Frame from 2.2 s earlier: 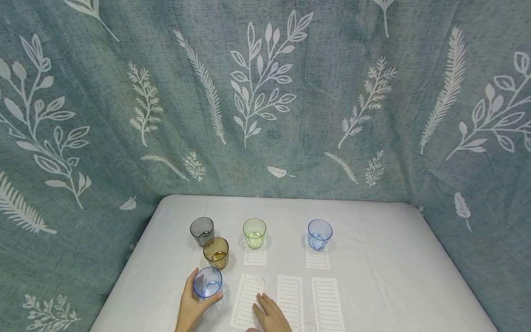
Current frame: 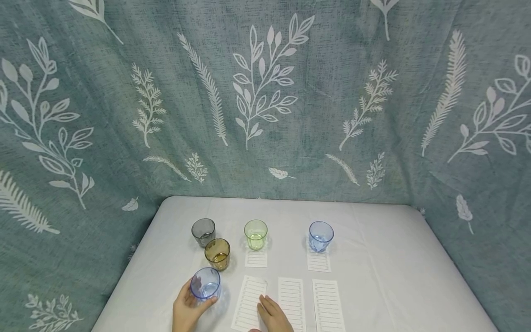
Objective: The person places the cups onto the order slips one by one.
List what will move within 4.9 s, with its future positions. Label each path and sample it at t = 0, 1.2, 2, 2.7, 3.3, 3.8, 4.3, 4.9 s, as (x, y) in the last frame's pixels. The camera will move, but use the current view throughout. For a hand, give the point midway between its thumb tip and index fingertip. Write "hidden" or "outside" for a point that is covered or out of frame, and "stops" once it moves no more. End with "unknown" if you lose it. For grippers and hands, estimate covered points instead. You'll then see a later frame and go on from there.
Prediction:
blue glass cup: (206, 285) (230, 283) (245, 290) stops
left hand: (214, 282) (236, 279) (252, 286) stops

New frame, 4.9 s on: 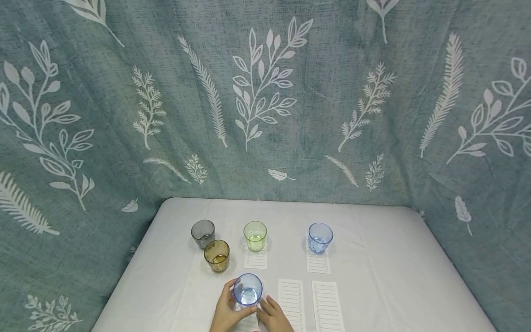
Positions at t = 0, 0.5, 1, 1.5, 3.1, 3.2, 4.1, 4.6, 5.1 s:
left hand: (254, 287) (254, 287) (242, 282) (214, 266) (223, 252) stops
right hand: (258, 315) (258, 315) (260, 314) (271, 308) (296, 322) (296, 322) (292, 326) (296, 321) (298, 320)

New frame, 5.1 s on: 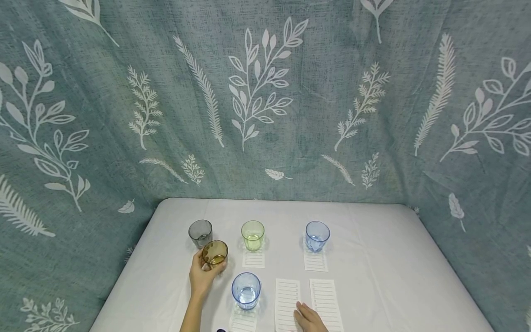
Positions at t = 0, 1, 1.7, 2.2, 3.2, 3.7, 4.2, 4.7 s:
amber glass cup: (215, 255) (216, 240) (232, 239) (246, 245) (267, 262) (276, 272) (282, 279) (286, 285)
left hand: (223, 252) (223, 240) (238, 238) (252, 243) (272, 259) (280, 268) (286, 274) (291, 279)

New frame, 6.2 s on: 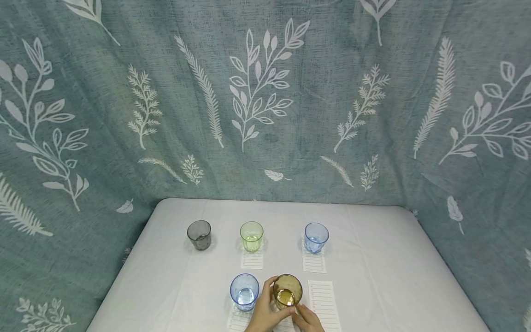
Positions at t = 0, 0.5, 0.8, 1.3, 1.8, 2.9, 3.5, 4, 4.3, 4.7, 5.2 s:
left hand: (292, 286) (292, 286) (293, 287) (294, 289) (293, 289) (293, 290) (291, 288) (283, 276) (254, 260) (219, 246) (207, 241)

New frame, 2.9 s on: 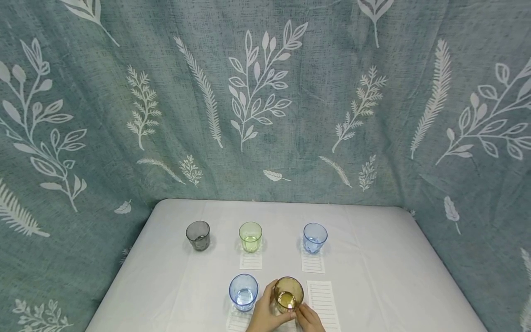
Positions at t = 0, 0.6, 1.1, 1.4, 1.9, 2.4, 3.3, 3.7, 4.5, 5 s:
left hand: (292, 290) (290, 288) (282, 276) (254, 260) (218, 247) (206, 242) (203, 236) (205, 231) stops

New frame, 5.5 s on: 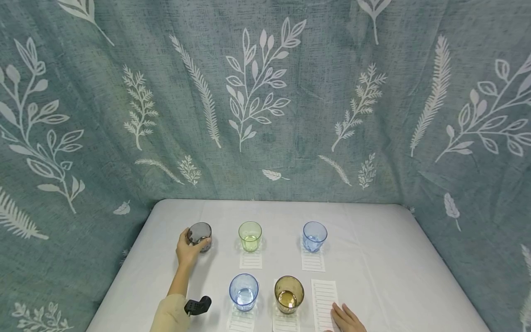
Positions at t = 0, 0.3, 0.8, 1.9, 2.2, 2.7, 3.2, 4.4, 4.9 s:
gray glass cup: (200, 236) (201, 238) (205, 237) (226, 232) (234, 235) (251, 241) (273, 251) (316, 273) (329, 279)
left hand: (207, 231) (208, 233) (211, 233) (231, 229) (239, 231) (257, 238) (278, 245) (320, 267) (333, 272)

